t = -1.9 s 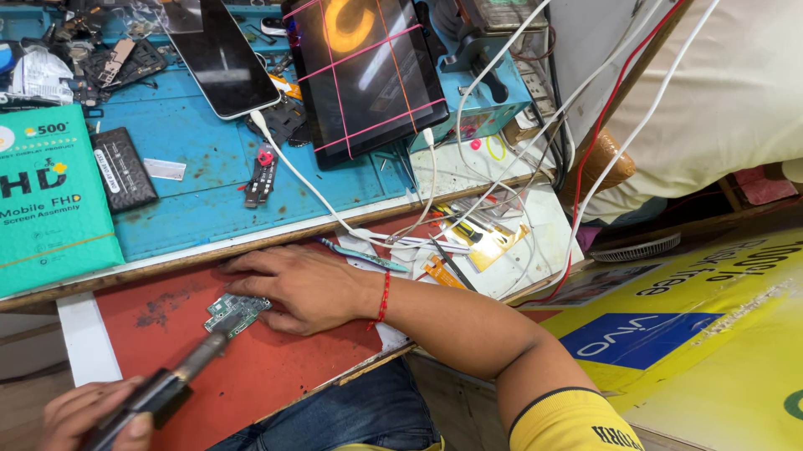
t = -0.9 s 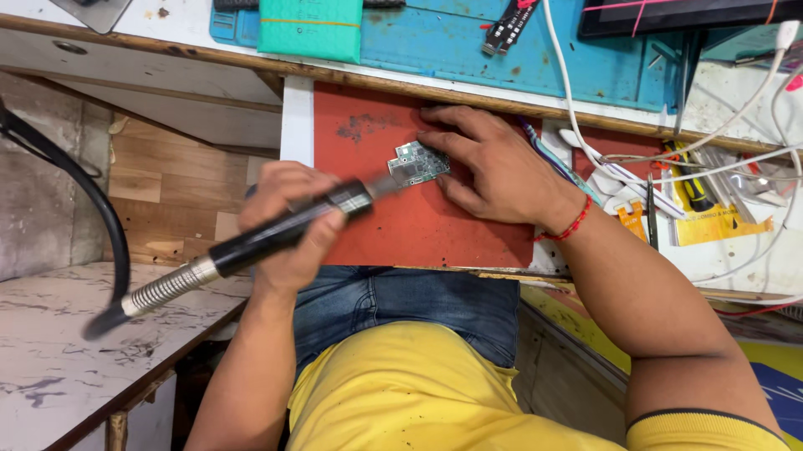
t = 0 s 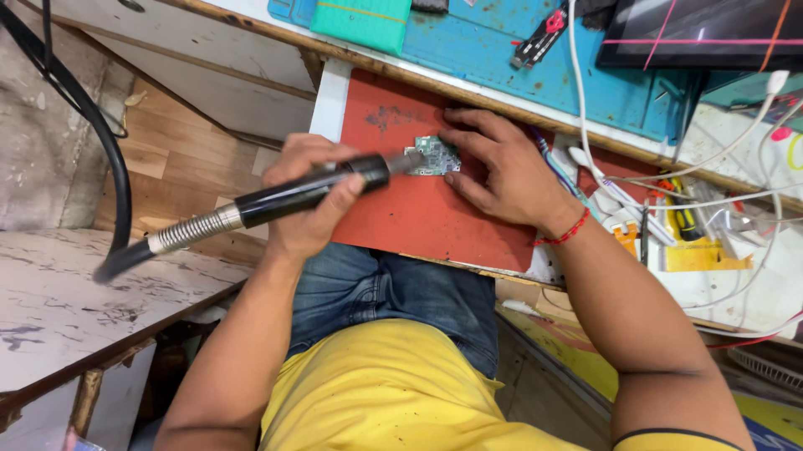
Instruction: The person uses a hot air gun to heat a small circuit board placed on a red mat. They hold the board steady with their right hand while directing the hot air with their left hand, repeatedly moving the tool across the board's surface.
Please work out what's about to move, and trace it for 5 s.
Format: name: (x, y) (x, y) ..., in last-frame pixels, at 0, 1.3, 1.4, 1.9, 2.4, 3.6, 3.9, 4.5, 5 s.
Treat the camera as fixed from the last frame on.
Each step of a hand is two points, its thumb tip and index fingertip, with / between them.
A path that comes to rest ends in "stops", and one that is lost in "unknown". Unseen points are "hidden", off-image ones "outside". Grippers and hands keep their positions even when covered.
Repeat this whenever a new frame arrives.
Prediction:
left hand: (360, 179)/(347, 158) (363, 180)/(353, 157) (351, 166)/(341, 147) (359, 169)/(343, 148) (359, 176)/(345, 154) (372, 183)/(355, 161) (367, 184)/(355, 159) (369, 185)/(351, 159) (354, 184)/(346, 170)

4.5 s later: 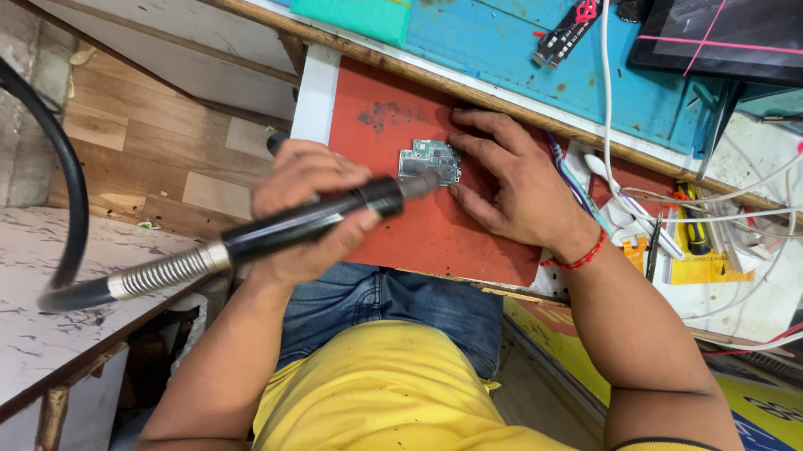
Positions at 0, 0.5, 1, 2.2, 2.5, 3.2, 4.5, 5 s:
black hot air gun: (281, 232) (276, 239) (267, 232) (266, 224) (272, 222) (272, 224) (277, 235) (280, 235)
small green circuit board: (430, 164) (437, 176) (445, 163) (438, 168) (434, 170) (436, 171) (440, 166) (444, 176)
left hand: (372, 209)/(352, 178) (356, 209)/(345, 190) (355, 198)/(341, 176) (358, 198)/(343, 172) (365, 194)/(346, 168) (365, 200)/(348, 176) (360, 205)/(346, 181) (363, 210)/(353, 184)
right hand: (461, 191)/(453, 138) (456, 200)/(448, 145) (465, 190)/(453, 136) (464, 191)/(454, 134) (465, 190)/(453, 136) (466, 192)/(454, 137) (450, 204)/(470, 148) (454, 211)/(449, 139)

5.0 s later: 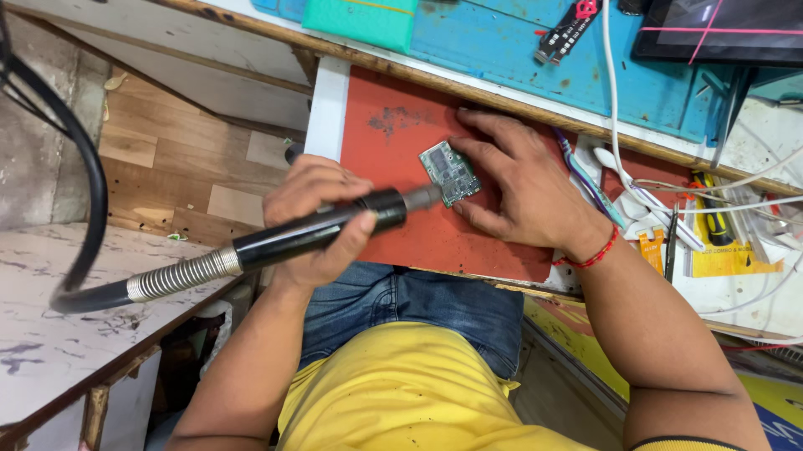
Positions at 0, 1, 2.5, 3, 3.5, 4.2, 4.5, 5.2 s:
black hot air gun: (289, 238) (280, 227) (293, 238) (285, 232) (278, 225) (278, 237) (290, 235) (297, 236)
small green circuit board: (449, 173) (446, 169) (441, 174) hidden hidden (449, 153) (445, 172) (441, 173)
left hand: (368, 210)/(357, 185) (370, 205)/(353, 184) (369, 207)/(353, 183) (366, 198)/(349, 174) (357, 186)/(341, 170) (356, 203)/(342, 184) (370, 210)/(356, 185) (372, 210)/(356, 185)

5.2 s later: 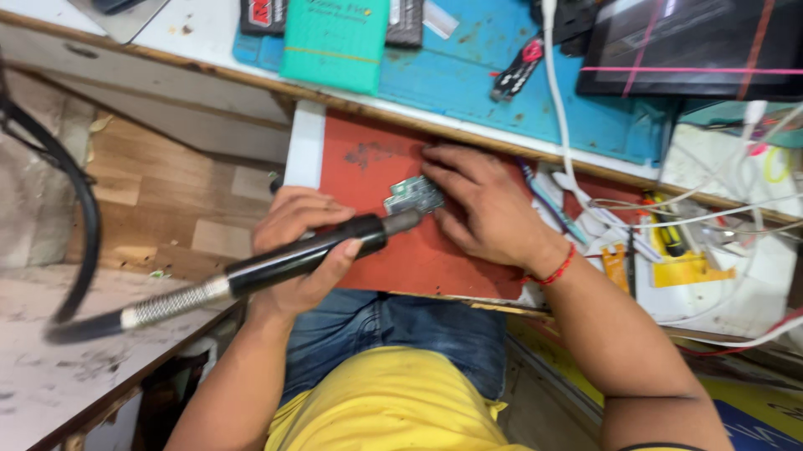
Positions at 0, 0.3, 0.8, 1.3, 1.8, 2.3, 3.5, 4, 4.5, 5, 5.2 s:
black hot air gun: (280, 264) (270, 264) (270, 266) (269, 261) (276, 261) (266, 265) (267, 265) (274, 265) (253, 270) (254, 271) (275, 260)
left hand: (349, 235)/(334, 213) (348, 239)/(335, 214) (350, 240)/(336, 217) (346, 230)/(334, 209) (353, 232)/(338, 213) (345, 233)/(333, 217) (341, 231)/(330, 215) (351, 229)/(333, 210) (335, 229)/(317, 214) (334, 227)/(317, 210) (350, 226)/(329, 203)

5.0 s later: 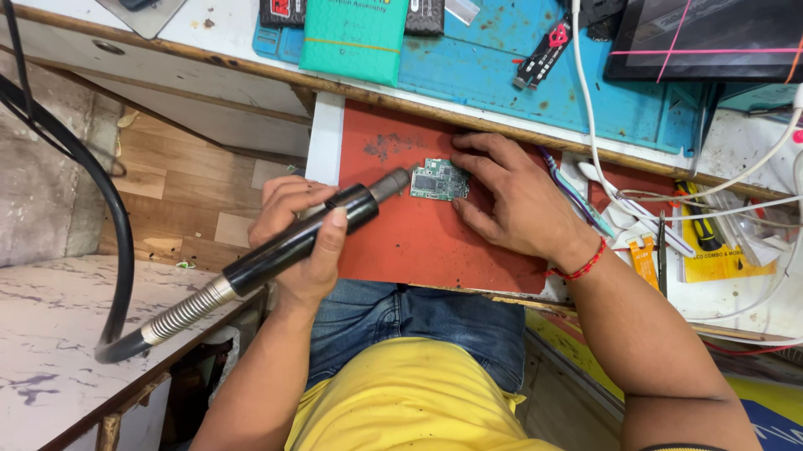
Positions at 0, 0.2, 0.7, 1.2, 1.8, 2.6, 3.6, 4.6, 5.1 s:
black hot air gun: (272, 258) (293, 248) (290, 246) (296, 256) (284, 250) (286, 248) (287, 254) (296, 248) (303, 252)
left hand: (352, 216)/(336, 199) (368, 216)/(347, 192) (365, 211)/(344, 190) (375, 223)/(355, 199) (371, 222)/(352, 198) (368, 223)/(352, 201) (363, 220)/(348, 200) (366, 217)/(350, 193) (373, 222)/(355, 201)

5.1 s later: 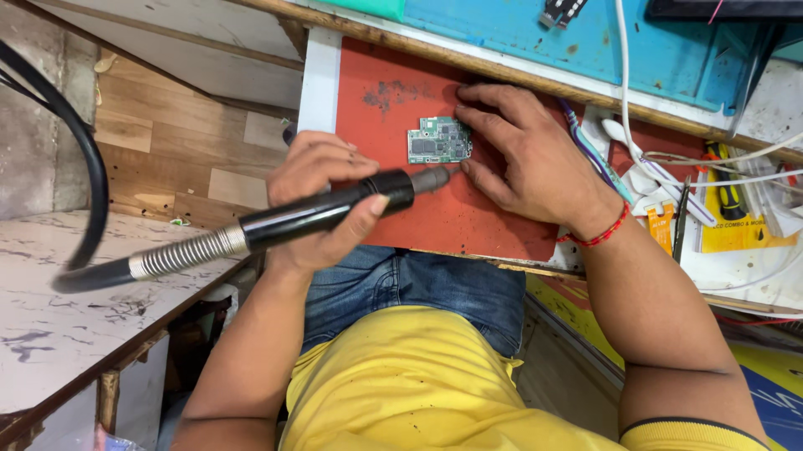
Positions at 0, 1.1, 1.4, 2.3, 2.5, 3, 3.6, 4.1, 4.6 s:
black hot air gun: (297, 219) (259, 207) (287, 224) (266, 216) (278, 216) (275, 215) (293, 225) (295, 218) (288, 220)
small green circuit board: (439, 142) (440, 150) (438, 151) (445, 154) (442, 160) (437, 151) (435, 152) (437, 152) hidden
left hand: (374, 188)/(354, 164) (356, 182)/(341, 159) (369, 198)/(354, 172) (357, 190)/(340, 167) (368, 192)/(352, 167) (364, 188)/(351, 166) (373, 198)/(356, 172) stops

